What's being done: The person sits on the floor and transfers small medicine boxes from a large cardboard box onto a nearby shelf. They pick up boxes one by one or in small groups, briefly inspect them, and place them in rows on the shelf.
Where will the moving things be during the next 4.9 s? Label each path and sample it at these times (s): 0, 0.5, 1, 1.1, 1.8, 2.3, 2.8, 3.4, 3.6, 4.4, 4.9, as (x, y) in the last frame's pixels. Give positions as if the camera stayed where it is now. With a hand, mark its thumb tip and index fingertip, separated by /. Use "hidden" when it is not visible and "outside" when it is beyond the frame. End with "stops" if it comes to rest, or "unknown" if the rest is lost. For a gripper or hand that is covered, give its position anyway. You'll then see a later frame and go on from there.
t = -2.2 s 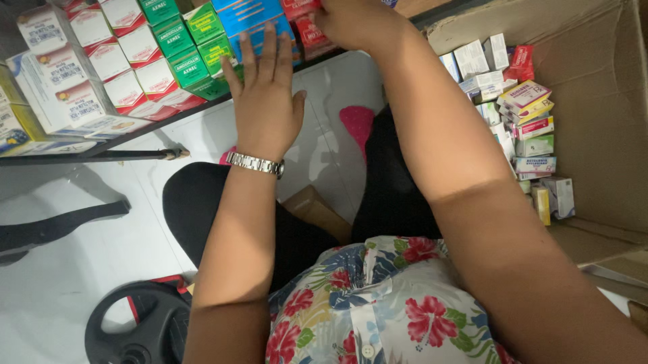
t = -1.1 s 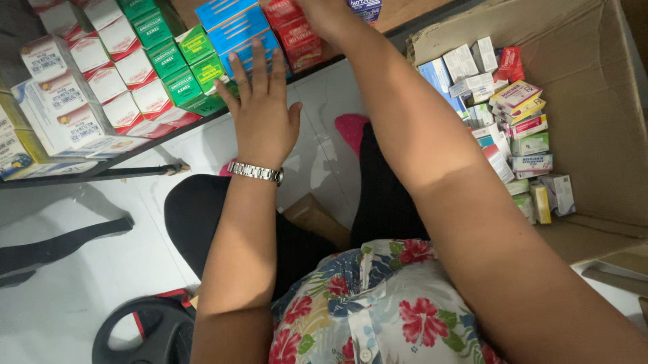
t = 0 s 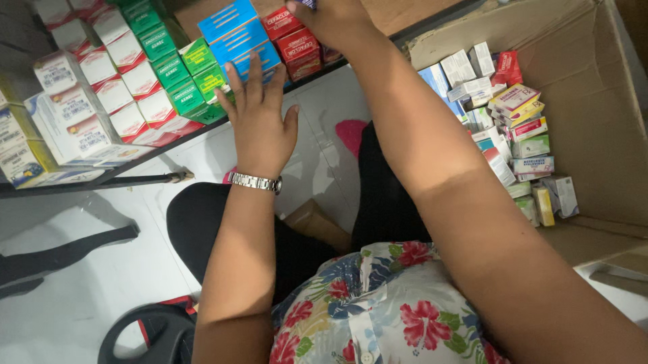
purple Cefaclor boxes: (319, 22) (353, 21) (383, 13) stops
red Cefaclor box: hidden (473, 160) (473, 160) (471, 155) (525, 104) (429, 91) outside outside outside outside outside
left hand: (296, 111)/(282, 68) (314, 109)/(317, 77) (398, 113)/(407, 96) (458, 117)/(470, 95) (475, 102)/(467, 37) (404, 83)/(398, 49) (230, 16)/outside (291, 53)/(277, 3) (297, 50)/(278, 2) (294, 79)/(285, 12) (314, 83)/(280, 3)
right hand: (295, 7)/outside outside (478, 139)/(480, 140) (462, 164)/(472, 147) (532, 121)/(539, 106) (434, 117)/(469, 47) outside (301, 2)/outside outside outside outside

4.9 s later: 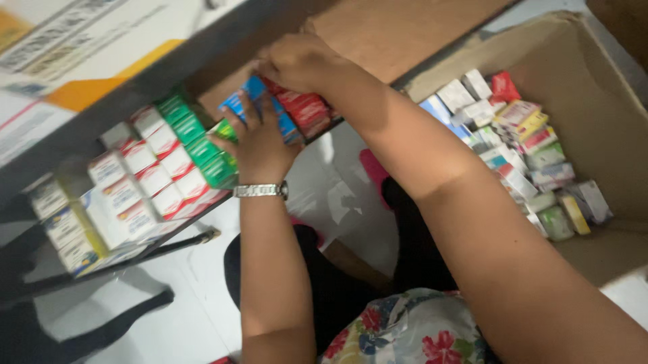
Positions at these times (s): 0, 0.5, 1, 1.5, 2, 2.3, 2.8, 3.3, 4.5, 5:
red Cefaclor box: (271, 83) (286, 98) stops
red Cefaclor box: (501, 92) (501, 92) (501, 92) (493, 89) (487, 97) (505, 105) (501, 124) (502, 114) (495, 134) (503, 141)
red Cefaclor box: (507, 81) (507, 81) (507, 81) (507, 81) (507, 81) (507, 81) (507, 81) (492, 85) (542, 97) (565, 143)
left hand: (301, 146)/(259, 93) (373, 139)/(372, 102) (485, 124)/(482, 115) (468, 136)/(459, 120) (465, 131)/(450, 114) (472, 165)/(465, 108) (455, 172)/(461, 150) (459, 176)/(461, 145) (464, 177)/(457, 146) (473, 175)/(466, 142)
right hand: (259, 70)/(263, 64) (453, 134)/(459, 115) (456, 140)/(467, 112) (471, 122)/(482, 94) (474, 115)/(477, 92) (478, 163)/(482, 124) (488, 121)/(495, 100) (477, 128)/(498, 113) (511, 135)/(537, 118) (560, 153)/(549, 152)

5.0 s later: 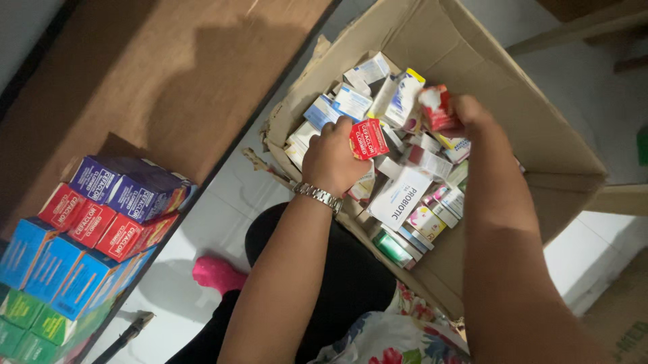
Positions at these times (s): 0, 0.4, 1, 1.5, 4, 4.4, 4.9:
red Cefaclor box: (368, 139) (376, 146) (386, 146) (158, 197) (7, 242) (5, 214) (38, 205)
red Cefaclor box: (438, 108) (452, 111) (411, 113) (227, 157) (88, 75) (74, 104) (107, 103)
left hand: (366, 164)/(350, 131) (375, 169)/(357, 130) (401, 156)/(376, 115) (219, 185)/(165, 135) (14, 248)/outside (1, 239)/outside (15, 224)/outside
right hand: (447, 106)/(439, 106) (470, 101)/(426, 104) (412, 102)/(382, 102) (228, 110)/(209, 114) (105, 51)/(112, 48) (102, 99)/(65, 83) (12, 136)/(4, 115)

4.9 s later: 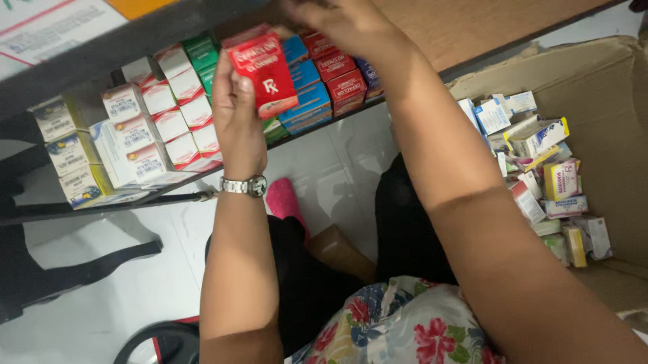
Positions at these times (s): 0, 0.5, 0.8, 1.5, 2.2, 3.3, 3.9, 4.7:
red Cefaclor box: (262, 74) (305, 33) (324, 15) (330, 18) stops
bunch of purple and white-yellow medicine boxes: (540, 136) (540, 136) (540, 136) (540, 136) (549, 156) (407, 103) (465, 118) (549, 212)
left hand: (246, 78)/(228, 47) (261, 79)/(240, 63) (272, 83)/(252, 66) (273, 87)/(261, 80) (355, 142)/(358, 137) (334, 125)/(298, 67) (329, 150)/(321, 79) (332, 159)/(323, 137)
right hand: (286, 14)/outside (337, 3)/outside (329, 10)/(333, 12) (357, 33)/(357, 3) (528, 152)/(570, 164) (383, 71)/(346, 57) (411, 71)/(376, 64) (552, 227)/(534, 214)

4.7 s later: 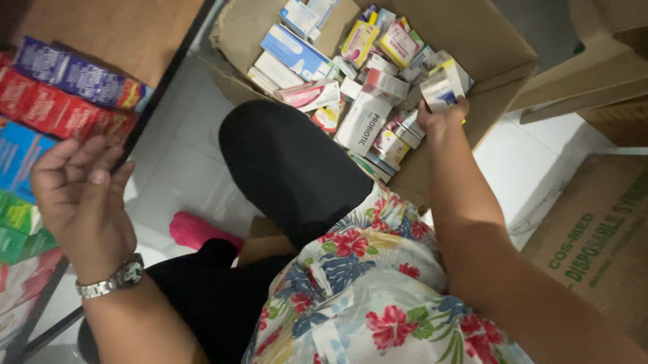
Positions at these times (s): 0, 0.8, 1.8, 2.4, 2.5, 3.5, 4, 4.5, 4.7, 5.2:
bunch of purple and white-yellow medicine boxes: (443, 87) (460, 102) (421, 156) stops
pink and white medicine box: (311, 95) (311, 95) (327, 99) (395, 156) (395, 158) hidden hidden (370, 143) stops
stack of long Diclofenac boxes: (296, 53) (296, 53) (296, 53) (296, 53) (296, 53) (338, 50) (352, 17) (384, 55) (439, 69) (376, 69)
left hand: (105, 166)/(71, 148) (133, 163)/(104, 141) (135, 161)/(111, 139) (131, 154)/(108, 132) (131, 154)/(105, 133) (143, 177)/(126, 154) (161, 167)/(142, 145) (115, 163)/(98, 147) (106, 169)/(76, 144) (148, 159)/(109, 121)
right hand: (462, 97)/(444, 91) (463, 109)/(449, 106) (321, 129)/(321, 90) (387, 154)/(391, 143) (397, 153)/(397, 145) (358, 69)/(355, 78) (382, 38)/(371, 40) (410, 76)/(419, 80) (462, 86)/(451, 83) (443, 48)/(406, 42)

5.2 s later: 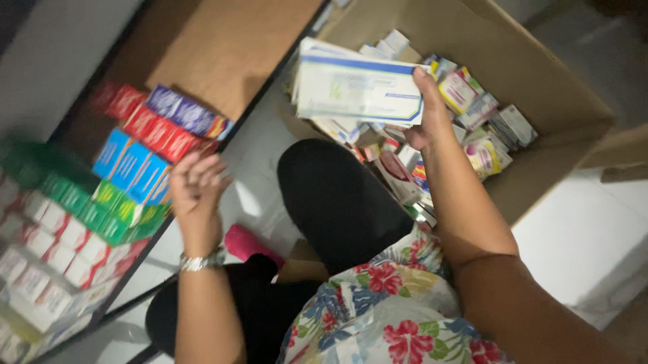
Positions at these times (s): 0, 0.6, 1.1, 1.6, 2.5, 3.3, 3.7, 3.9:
stack of long Diclofenac boxes: (359, 86) (263, 142) (254, 137) (227, 160) (221, 65) (227, 55) stops
flat blue and white medicine box: (349, 84) (349, 84) (349, 84) (349, 84) (349, 84) (349, 84) (343, 93) (340, 97)
left hand: (215, 177)/(191, 155) (251, 176)/(206, 136) (273, 178)/(218, 152) (270, 180)/(203, 156) (214, 170)/(133, 162) (220, 173)/(155, 166) (226, 172)/(165, 165) (227, 171)/(168, 161)
right hand: (419, 70)/(393, 73) (314, 99)/(303, 76) (306, 143)/(299, 63) (281, 161)/(223, 121) (236, 88)/(182, 67) (363, 112)/(365, 97) (355, 130)/(366, 118) (350, 128)/(356, 121)

